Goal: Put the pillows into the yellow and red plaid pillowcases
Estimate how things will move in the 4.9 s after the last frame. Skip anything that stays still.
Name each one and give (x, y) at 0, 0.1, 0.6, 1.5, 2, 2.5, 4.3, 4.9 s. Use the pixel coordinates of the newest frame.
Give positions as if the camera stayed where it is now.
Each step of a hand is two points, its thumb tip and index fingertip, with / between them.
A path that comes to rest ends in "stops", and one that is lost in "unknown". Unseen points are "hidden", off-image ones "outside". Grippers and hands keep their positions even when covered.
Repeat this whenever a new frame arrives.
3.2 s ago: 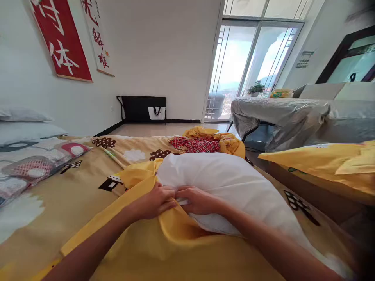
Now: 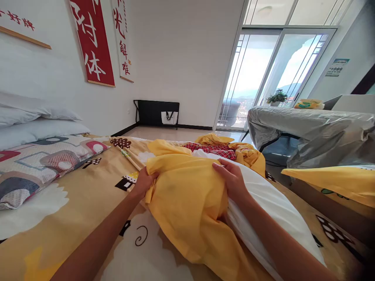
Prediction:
white pillow: (267, 207) (273, 205) (239, 189) (234, 183) stops
yellow pillowcase: (190, 203) (195, 192) (173, 198) (176, 185) (177, 187) (175, 189) (177, 186) (169, 185)
left hand: (163, 171)/(160, 168) (164, 155)/(160, 151) (145, 181)/(144, 185) (152, 164)/(154, 166) (162, 167)/(162, 164) (161, 174)/(161, 171) unknown
right hand: (212, 164)/(212, 167) (223, 158)/(224, 163) (190, 179)/(190, 184) (158, 174)/(158, 177) (164, 171)/(165, 176) (162, 175)/(162, 181) (149, 189)/(152, 189) (149, 201)/(152, 205)

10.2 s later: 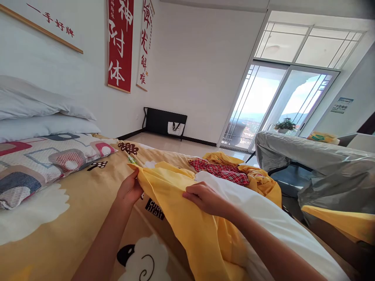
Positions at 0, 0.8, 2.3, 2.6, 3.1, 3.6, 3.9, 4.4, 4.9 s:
yellow pillowcase: (193, 222) (199, 225) (197, 227) (195, 226) (195, 227) (189, 222) (185, 223) (181, 219) (178, 221)
left hand: (143, 170)/(148, 164) (167, 176)/(168, 175) (176, 183)/(173, 185) (171, 181)/(165, 187) (173, 181)/(171, 181) (167, 186)/(164, 185) (162, 186)/(159, 186) (150, 178)/(148, 177) (140, 168)/(142, 165)
right hand: (184, 192)/(199, 200) (167, 174)/(164, 178) (173, 185)/(176, 183) (179, 177)/(181, 179) (169, 180)/(173, 183) (175, 182)/(167, 172) (164, 187)/(155, 187) (167, 172)/(164, 176) (169, 181)/(168, 170)

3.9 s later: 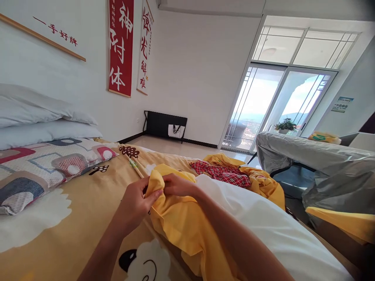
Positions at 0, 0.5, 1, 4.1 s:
white pillow: (268, 225) (268, 225) (268, 225) (295, 257)
yellow pillowcase: (187, 226) (183, 223) (180, 225) (177, 262)
left hand: (163, 190)/(161, 190) (152, 182)/(149, 180) (141, 172)/(144, 169) unknown
right hand: (165, 191)/(156, 190) (168, 175)/(165, 179) (170, 184)/(169, 174) (210, 219)/(207, 202)

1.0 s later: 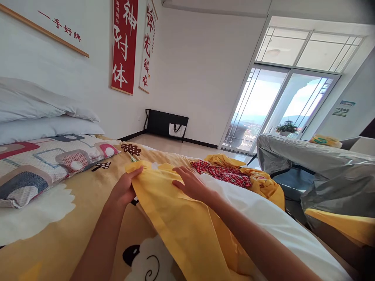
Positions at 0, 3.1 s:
white pillow: (270, 225) (296, 255)
yellow pillowcase: (183, 222) (180, 258)
right hand: (174, 182)/(172, 172) (212, 217)/(209, 201)

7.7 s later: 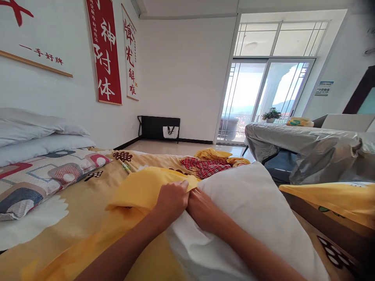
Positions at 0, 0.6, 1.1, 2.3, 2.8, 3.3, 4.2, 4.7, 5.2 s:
yellow pillowcase: (138, 219) (141, 211) (154, 210) (161, 206) (156, 204) (153, 205) (152, 208) (149, 208) (150, 214)
left hand: (185, 191)/(185, 195) (197, 231)/(193, 231) (129, 179)/(131, 178) unknown

